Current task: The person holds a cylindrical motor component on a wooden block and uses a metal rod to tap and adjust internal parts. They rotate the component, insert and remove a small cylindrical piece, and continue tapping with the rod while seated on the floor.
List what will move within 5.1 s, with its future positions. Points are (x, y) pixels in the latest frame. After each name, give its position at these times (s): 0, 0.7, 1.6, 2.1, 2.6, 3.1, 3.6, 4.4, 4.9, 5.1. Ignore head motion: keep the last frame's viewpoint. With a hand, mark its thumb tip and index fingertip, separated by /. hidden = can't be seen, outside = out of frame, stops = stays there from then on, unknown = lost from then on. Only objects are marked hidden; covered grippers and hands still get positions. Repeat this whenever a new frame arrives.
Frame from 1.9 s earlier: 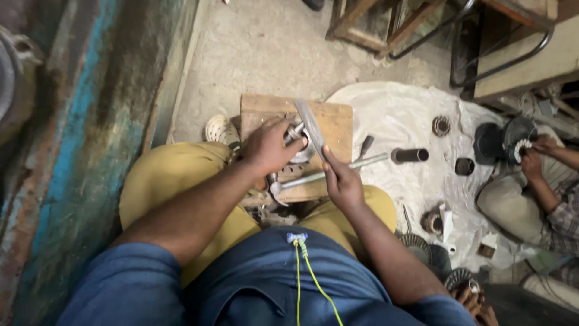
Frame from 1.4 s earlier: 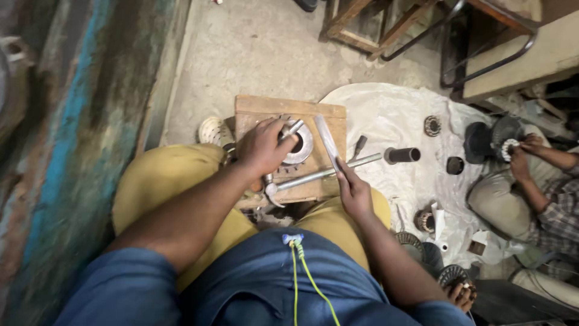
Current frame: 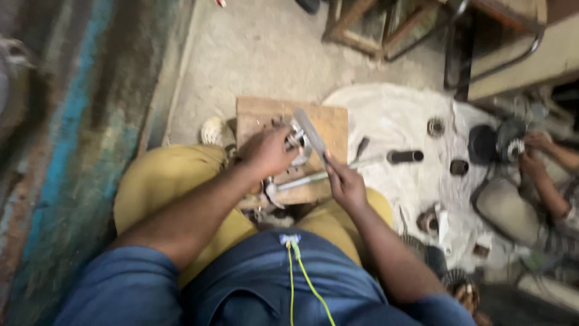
flat metal file: (312, 137) (342, 154) (317, 151) (321, 149) (340, 161) (326, 161) (303, 122) (323, 161) (300, 114) (315, 146)
cylindrical motor rotor with shaft and bearing: (289, 141) (288, 142) (296, 147) (297, 144) (290, 143) (293, 147) (294, 154) stops
left hand: (298, 150)/(286, 133) (298, 151)/(288, 130) (298, 158)/(293, 142) (297, 153)/(291, 138) (302, 154)/(294, 134) (303, 157)/(293, 135) (296, 167)/(294, 147) (298, 164)/(292, 143) (299, 167)/(291, 152) (296, 167)/(289, 153)
right hand: (325, 163)/(322, 148) (348, 188)/(353, 171) (328, 182)/(329, 163) (331, 182)/(333, 164) (346, 195)/(349, 179) (338, 196)/(340, 180) (316, 151)/(317, 134) (337, 196)/(338, 180) (316, 158)/(316, 140) (327, 178)/(326, 160)

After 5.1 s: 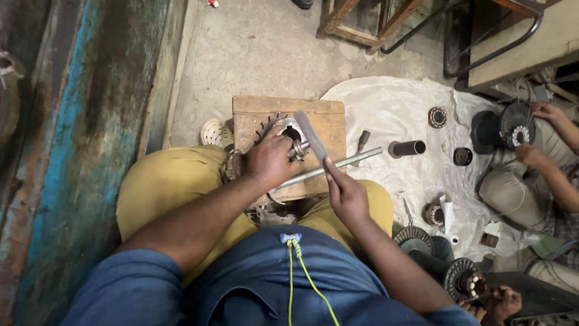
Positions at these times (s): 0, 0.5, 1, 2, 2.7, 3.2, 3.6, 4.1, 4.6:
flat metal file: (313, 141) (309, 136) (295, 109) (293, 110) (299, 115) (297, 100) (302, 107) (298, 106) (301, 121)
right hand: (327, 173)/(325, 155) (321, 169)/(319, 150) (314, 154)/(314, 136) (312, 152)/(309, 133) (314, 154)/(314, 134) (311, 142)/(311, 121) (317, 148)/(316, 130) (313, 151)/(314, 132) (314, 160)/(315, 140)

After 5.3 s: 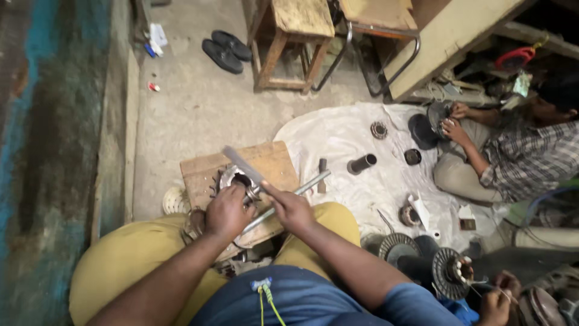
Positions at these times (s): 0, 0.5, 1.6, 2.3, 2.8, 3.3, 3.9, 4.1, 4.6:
flat metal file: (246, 168) (268, 193) (262, 189) (267, 189) (268, 188) (242, 164) (262, 178) (261, 173) (246, 167)
right hand: (269, 199)/(263, 181) (288, 219)/(282, 203) (284, 216)/(279, 200) (289, 216)/(285, 200) (292, 217)/(287, 202) (271, 198)/(263, 182) (285, 203)/(278, 188) (284, 202)/(278, 185) (273, 197)/(267, 180)

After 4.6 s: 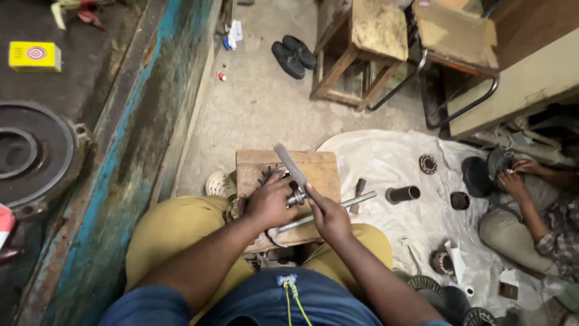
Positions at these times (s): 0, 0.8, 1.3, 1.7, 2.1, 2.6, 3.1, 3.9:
flat metal file: (293, 169) (312, 186) (327, 179) (328, 195) (331, 210) (323, 209) (319, 206) (326, 190)
left hand: (296, 208)/(290, 196) (299, 209)/(292, 197) (303, 211)/(295, 196) (300, 210)/(292, 197) (294, 206)/(289, 192) (287, 213)/(283, 180) (287, 214)/(281, 180) (285, 221)/(286, 191)
right hand: (311, 204)/(310, 186) (323, 214)/(322, 197) (338, 206)/(338, 192) (335, 218)/(344, 197) (328, 234)/(332, 219) (320, 230)/(327, 212) (327, 239)/(332, 219) (326, 204)/(329, 189)

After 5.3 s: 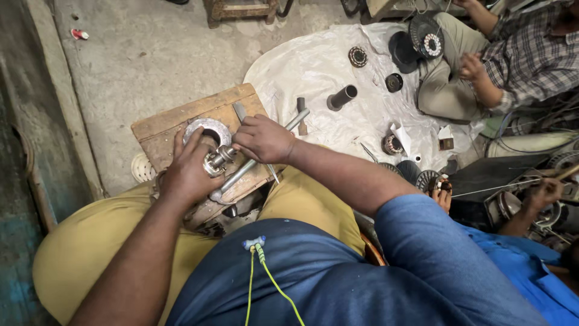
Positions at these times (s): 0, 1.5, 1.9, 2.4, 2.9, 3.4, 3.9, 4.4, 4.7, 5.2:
cylindrical motor rotor with shaft and bearing: (212, 163) (219, 160) (220, 161) (223, 160) (224, 159) (222, 156) (218, 147) (218, 145) (216, 141) (197, 116)
left hand: (221, 182)/(210, 150) (227, 175)/(215, 146) (228, 176)/(217, 148) (231, 177)/(219, 148) (231, 176)/(220, 147) (231, 172)/(219, 144) (216, 165)/(209, 136) (223, 166)/(209, 138) (226, 165)/(201, 135) (223, 124)/(190, 99)
right hand: (235, 148)/(237, 144) (314, 103)/(262, 120) (262, 143)/(256, 123) (248, 147)/(247, 138) (241, 130)/(256, 147) (280, 167)/(276, 172) (298, 164)/(292, 167) (289, 166)/(285, 170) (295, 160)/(290, 166) (300, 171)/(295, 172)

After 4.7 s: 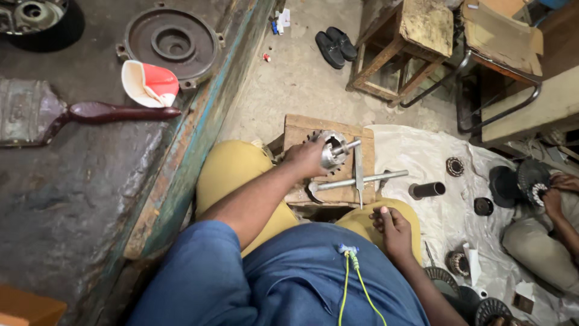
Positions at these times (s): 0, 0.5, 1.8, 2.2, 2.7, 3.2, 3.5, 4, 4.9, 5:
cylindrical motor rotor with shaft and bearing: (328, 154) (333, 129) (349, 141) (348, 146) (351, 145) (344, 146) stops
left hand: (325, 175)/(320, 145) (347, 142)/(335, 117) (357, 156)/(352, 123) (355, 162)/(349, 128) (354, 162)/(352, 126) (348, 164)/(346, 131) (348, 165)/(344, 129) (345, 167)/(343, 124) (346, 167)/(344, 135) (345, 168)/(344, 135)
right hand: (381, 201)/(371, 205) (375, 216)/(369, 216) (365, 217)/(361, 217) (367, 217)/(362, 217) (368, 216)/(363, 217) (365, 216)/(361, 217) (363, 217)/(360, 219) (365, 163)/(383, 136) (351, 158)/(360, 136) (346, 153)/(364, 133)

